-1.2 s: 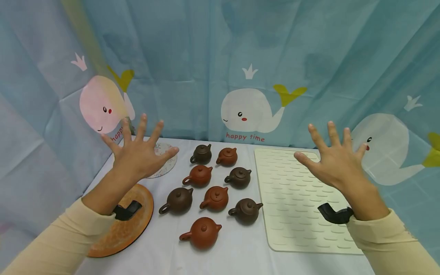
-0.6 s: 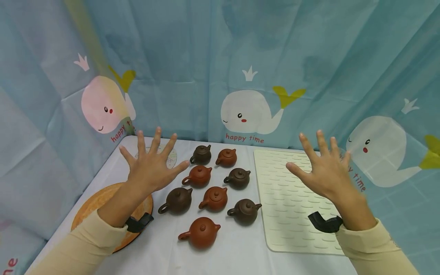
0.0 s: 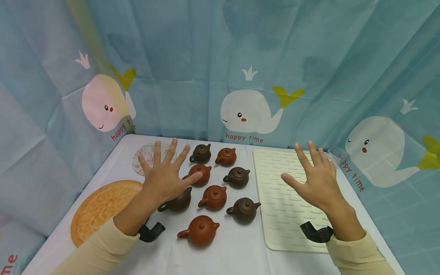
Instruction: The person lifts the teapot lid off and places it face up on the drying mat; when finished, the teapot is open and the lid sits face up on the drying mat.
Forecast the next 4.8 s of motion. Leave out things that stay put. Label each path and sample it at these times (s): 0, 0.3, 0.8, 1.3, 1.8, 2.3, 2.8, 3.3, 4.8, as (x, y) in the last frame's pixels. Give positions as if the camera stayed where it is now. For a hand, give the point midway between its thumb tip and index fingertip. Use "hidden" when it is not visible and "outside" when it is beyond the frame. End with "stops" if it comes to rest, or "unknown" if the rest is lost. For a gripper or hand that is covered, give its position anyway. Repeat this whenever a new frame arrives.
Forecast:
dark brown teapot lid: (245, 205) (245, 205) (245, 205) (245, 205) (245, 205) (245, 205) (245, 205) (245, 204) (257, 197)
left hand: (189, 159) (194, 165) (208, 178) (217, 189) (224, 195) (228, 202) (229, 209) stops
right hand: (287, 161) (283, 167) (276, 176) (268, 182) (258, 191) (248, 200) (242, 205) (242, 204) (257, 198)

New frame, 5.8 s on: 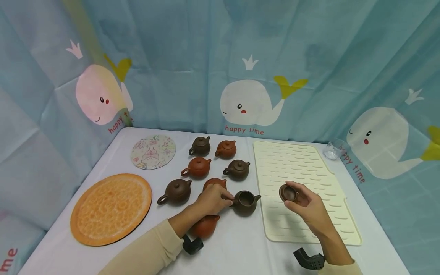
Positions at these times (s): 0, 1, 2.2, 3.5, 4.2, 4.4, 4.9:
dark brown teapot lid: (288, 193) (333, 208) (334, 221) stops
left hand: (229, 202) (229, 202) (229, 202) (214, 185) (190, 190) (185, 195) (179, 206)
right hand: (284, 195) (329, 209) (328, 221) (335, 211) (316, 201) (304, 202) (274, 200)

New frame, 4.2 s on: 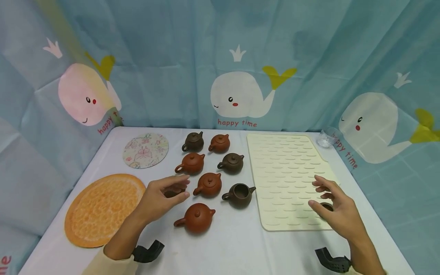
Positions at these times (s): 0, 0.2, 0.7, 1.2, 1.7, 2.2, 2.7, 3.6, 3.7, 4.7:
large red clay teapot lid: (197, 213) (197, 213) (197, 213) (197, 213) (197, 213) (197, 213) (196, 213) (193, 211) (194, 210) (214, 195)
left hand: (184, 188) (179, 193) (174, 204) (175, 215) (176, 220) stops
right hand: (310, 191) (298, 192) (268, 192) (234, 199) (208, 206) (193, 212) (189, 215) (194, 211) (195, 210) (215, 190)

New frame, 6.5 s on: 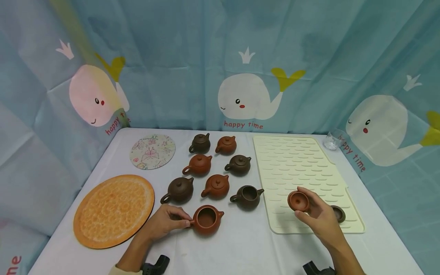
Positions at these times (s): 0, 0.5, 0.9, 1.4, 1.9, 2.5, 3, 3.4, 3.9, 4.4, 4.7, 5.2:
large red clay teapot lid: (298, 201) (304, 207) (306, 212) (304, 218) stops
left hand: (186, 224) (186, 225) (186, 225) (185, 225) (185, 222) (180, 211) (187, 196) (196, 186) (198, 186) (199, 191) stops
right hand: (294, 202) (300, 208) (302, 213) (298, 218) (298, 219) (300, 221) (298, 202) (269, 184) (229, 177) (213, 176) (211, 177) (210, 181)

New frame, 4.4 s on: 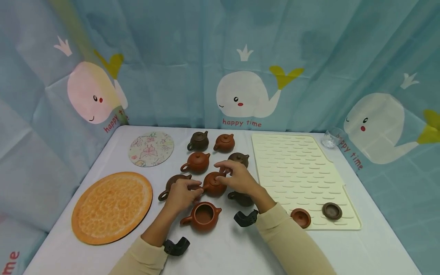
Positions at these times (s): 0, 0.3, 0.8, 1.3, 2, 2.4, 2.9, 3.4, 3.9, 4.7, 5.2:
small red clay teapot lid: (214, 180) (214, 180) (215, 179) (214, 179) (215, 175) (216, 172) (224, 168) (234, 162) (249, 163) (285, 167) (299, 171)
right hand: (211, 173) (209, 175) (208, 178) (208, 180) (211, 173) (214, 172) (220, 160) (229, 160) (242, 164) (280, 169) (294, 173)

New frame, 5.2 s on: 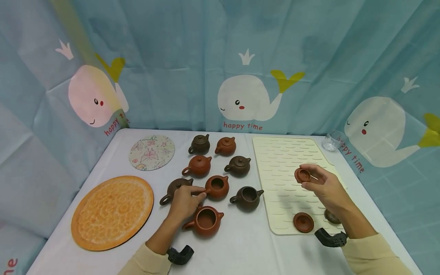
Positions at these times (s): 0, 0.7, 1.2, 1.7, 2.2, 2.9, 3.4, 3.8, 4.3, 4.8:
small red clay teapot lid: (302, 175) (315, 182) (318, 191) (319, 196) (317, 196) (318, 196) (318, 196) (318, 196) hidden hidden
left hand: (200, 193) (200, 193) (200, 193) (200, 193) (200, 193) (197, 191) (191, 182) (176, 185) (160, 189) (159, 193)
right hand: (297, 177) (309, 184) (313, 192) (315, 199) (313, 198) (320, 187) (315, 179) (307, 178) (293, 175) (272, 170)

